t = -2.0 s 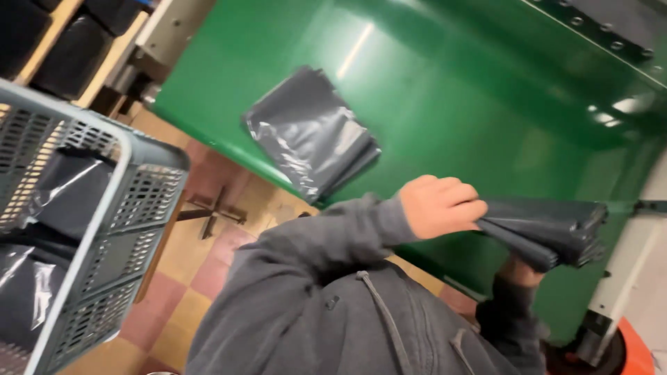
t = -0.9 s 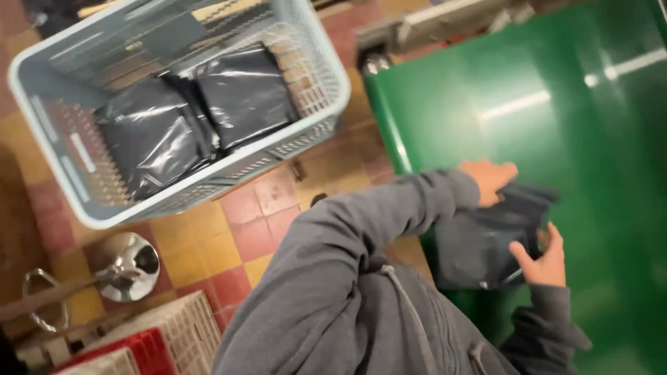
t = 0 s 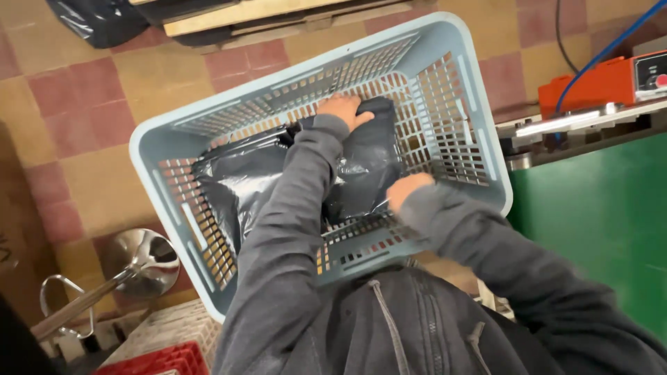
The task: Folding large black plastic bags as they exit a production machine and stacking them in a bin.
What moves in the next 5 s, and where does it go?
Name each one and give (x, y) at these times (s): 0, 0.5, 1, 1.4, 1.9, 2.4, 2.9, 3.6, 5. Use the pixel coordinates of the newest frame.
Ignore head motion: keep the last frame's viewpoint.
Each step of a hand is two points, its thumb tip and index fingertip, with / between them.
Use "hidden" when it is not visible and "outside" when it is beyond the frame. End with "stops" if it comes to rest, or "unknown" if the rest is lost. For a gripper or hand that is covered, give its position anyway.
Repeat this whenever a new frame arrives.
black plastic bag stack: (365, 161) (392, 159) (339, 93) stops
left hand: (371, 116)/(357, 108) (384, 128)/(371, 113) (533, 208)/(535, 193) (531, 296)/(504, 282) (499, 221)/(499, 225) (458, 215)/(439, 200) outside (646, 185)/(614, 177) outside
right hand: (393, 207)/(398, 202) (354, 255)/(354, 242) (531, 291)/(525, 271) (540, 363)/(534, 352) outside outside outside (657, 333)/(659, 329) outside

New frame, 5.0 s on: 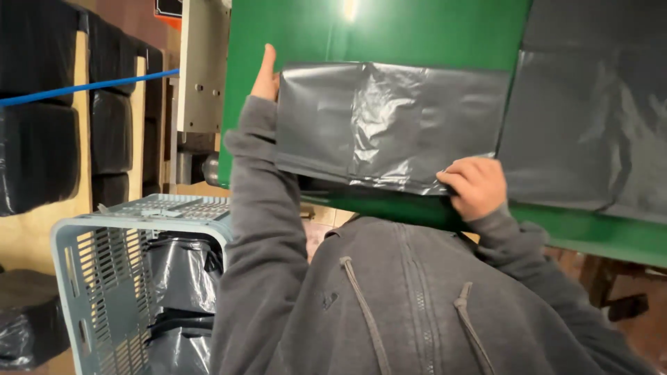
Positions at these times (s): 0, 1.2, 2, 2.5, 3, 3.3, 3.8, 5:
black plastic bag stack: (388, 127) (376, 139) (339, 127) stops
black plastic bag stack: (589, 109) (589, 109) (589, 109) (632, 85) outside (602, 16) (624, 80) (642, 134)
left hand: (280, 63)/(270, 44) (322, 132)/(306, 131) (513, 144)/(502, 129) (502, 46)/(489, 33) (477, 90)/(455, 83) (503, 94)/(491, 66) outside/(516, 7) (571, 80)/(565, 122)
right hand: (453, 181)/(442, 171) (461, 175)/(459, 164) outside outside outside outside outside (633, 193)/(627, 191)

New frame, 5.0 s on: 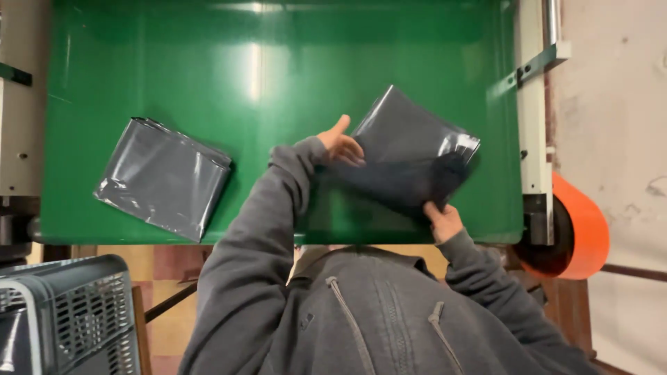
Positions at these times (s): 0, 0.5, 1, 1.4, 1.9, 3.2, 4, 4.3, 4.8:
black plastic bag stack: (409, 154) (415, 166) (218, 172) (177, 196) outside (12, 357) stops
left hand: (344, 117)/(361, 153) (370, 159)/(364, 149) (160, 154)/(143, 149) (153, 165)/(144, 159) outside outside (220, 240)/(222, 239) (215, 235)/(220, 237) (169, 239)/(189, 232)
right hand: (426, 205)/(423, 205) (443, 187)/(450, 188) (286, 175)/(293, 164) (247, 162)/(243, 123) (76, 271)/(85, 261) (324, 226)/(322, 229) (398, 234)/(397, 228) (395, 236)/(393, 228) (406, 234)/(396, 229)

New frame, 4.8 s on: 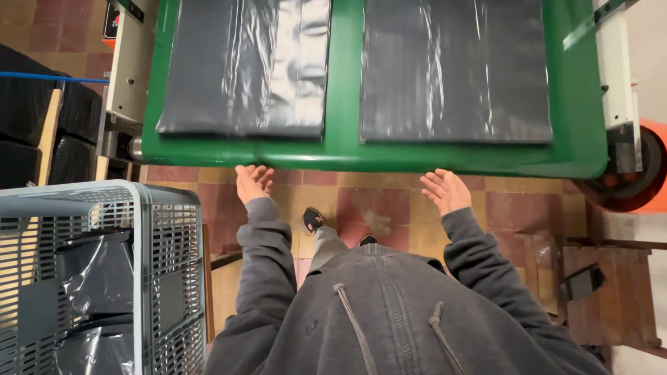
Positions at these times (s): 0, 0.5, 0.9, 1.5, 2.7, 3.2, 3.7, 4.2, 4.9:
black plastic bag stack: (248, 68) (246, 103) (265, 32) (253, 29) (263, 62) (244, 52) (289, 100) (258, 77) (258, 77)
black plastic bag stack: (455, 71) (457, 106) (415, 35) (415, 35) (415, 35) (415, 35) (415, 35) (434, 41) (439, 38)
left hand: (235, 164)/(250, 165) (188, 212)/(190, 207) outside (180, 95)/(177, 99) (166, 20)/(200, 29) (201, 105)/(196, 101) (226, 76)/(253, 100) (351, 57)/(345, 23) (387, 59)/(385, 39)
right hand: (449, 172)/(439, 171) (511, 205)/(508, 201) (323, 83)/(327, 83) (340, 108)/(345, 112) (312, 85)/(299, 75) (232, 120)/(214, 71) (314, 124)/(312, 134) (468, 101)/(480, 56) (487, 80)/(486, 54)

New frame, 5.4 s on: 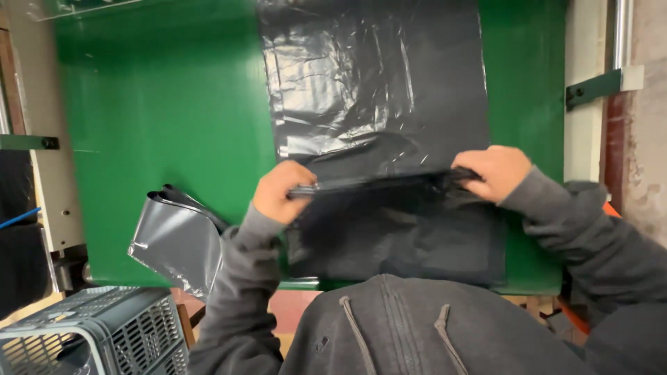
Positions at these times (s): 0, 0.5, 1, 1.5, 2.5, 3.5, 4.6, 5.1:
black plastic bag stack: (384, 151) (347, 68) (306, 67) (335, 103) (404, 168) (343, 274) outside outside
left hand: (310, 192)/(311, 186) (276, 145)/(267, 147) (273, 187)/(253, 176) (241, 88)/(299, 85) (356, 135)/(368, 162) (264, 290)/(262, 271) outside (61, 357)/(59, 367)
right hand: (462, 181)/(455, 161) outside outside (371, 38)/(363, 30) (424, 218)/(423, 218) (385, 214)/(395, 198) (98, 330)/(74, 315) (94, 365)/(96, 362)

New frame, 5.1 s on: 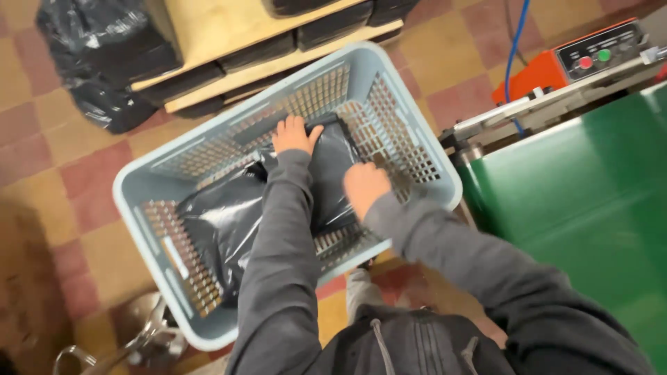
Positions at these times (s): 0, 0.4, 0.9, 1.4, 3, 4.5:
black plastic bag stack: (328, 175) (339, 177) (350, 196) (350, 196) hidden hidden
left hand: (325, 130)/(303, 124) (331, 132)/(314, 129) (515, 314)/(528, 297) (524, 301)/(507, 308) (483, 284)/(486, 274) (640, 195)/(629, 184)
right hand: (351, 189)/(354, 189) (324, 220)/(320, 215) outside outside outside outside

